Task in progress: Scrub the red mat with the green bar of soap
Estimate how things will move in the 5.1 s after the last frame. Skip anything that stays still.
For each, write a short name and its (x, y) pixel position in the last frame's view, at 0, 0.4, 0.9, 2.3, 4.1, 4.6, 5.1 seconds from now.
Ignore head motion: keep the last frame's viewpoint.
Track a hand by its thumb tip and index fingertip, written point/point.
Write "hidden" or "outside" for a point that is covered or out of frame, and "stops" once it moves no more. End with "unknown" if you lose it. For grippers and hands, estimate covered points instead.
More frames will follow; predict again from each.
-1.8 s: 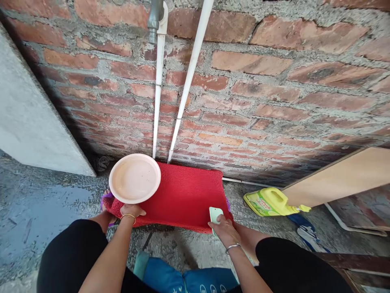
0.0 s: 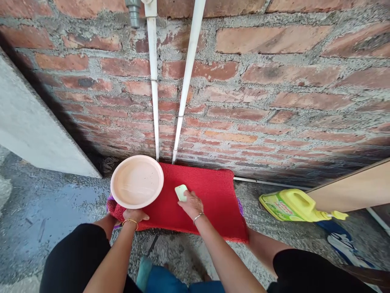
pale green bar of soap: (182, 194) (221, 205) (179, 208) (226, 225) hidden (169, 181) (224, 195)
right hand: (180, 202)/(183, 196) (214, 206)/(220, 206) (177, 220)/(180, 207) (224, 234)/(228, 219) unknown

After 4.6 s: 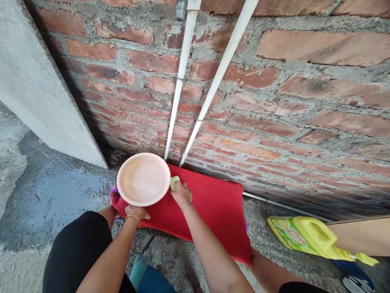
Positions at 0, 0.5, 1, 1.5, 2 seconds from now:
pale green bar of soap: (175, 184) (232, 208) (173, 196) (178, 204) (223, 217)
right hand: (171, 191)/(175, 183) (221, 205)/(225, 203) (169, 205)/(171, 193) (173, 211)/(177, 202) (217, 218)/(224, 215)

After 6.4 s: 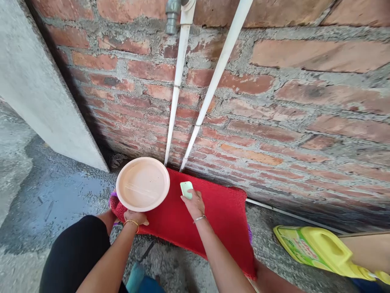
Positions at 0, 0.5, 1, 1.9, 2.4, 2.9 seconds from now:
pale green bar of soap: (187, 190) (212, 193) (223, 208) (255, 238) (206, 230) (220, 240)
right hand: (183, 196)/(186, 191) (206, 197)/(211, 194) (217, 210)/(222, 209) (246, 234)/(252, 237) (204, 240)/(206, 232) (216, 250)/(219, 240)

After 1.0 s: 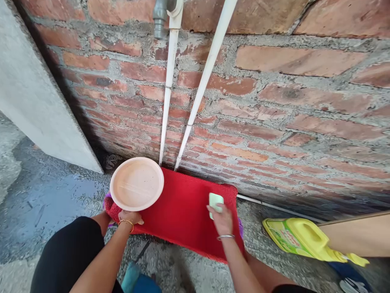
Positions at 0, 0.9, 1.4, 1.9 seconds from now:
pale green bar of soap: (216, 204) (245, 231) (200, 226) (213, 234)
right hand: (209, 206)/(214, 205) (236, 228)/(242, 230) (197, 236)/(200, 228) (209, 244)/(212, 235)

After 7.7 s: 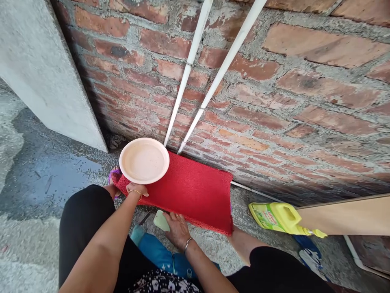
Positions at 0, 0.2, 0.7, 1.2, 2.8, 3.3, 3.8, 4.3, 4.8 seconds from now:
pale green bar of soap: (161, 221) (161, 215) (189, 228) (185, 229) (185, 202) (210, 207) (204, 198) (184, 193) (174, 192)
right hand: (167, 231)/(163, 213) (166, 224)/(160, 214) (198, 232)/(190, 223) (187, 235)/(184, 224) (183, 210)/(187, 200) (206, 214)/(210, 206) (198, 202)/(204, 198) (182, 202)/(183, 192) unknown

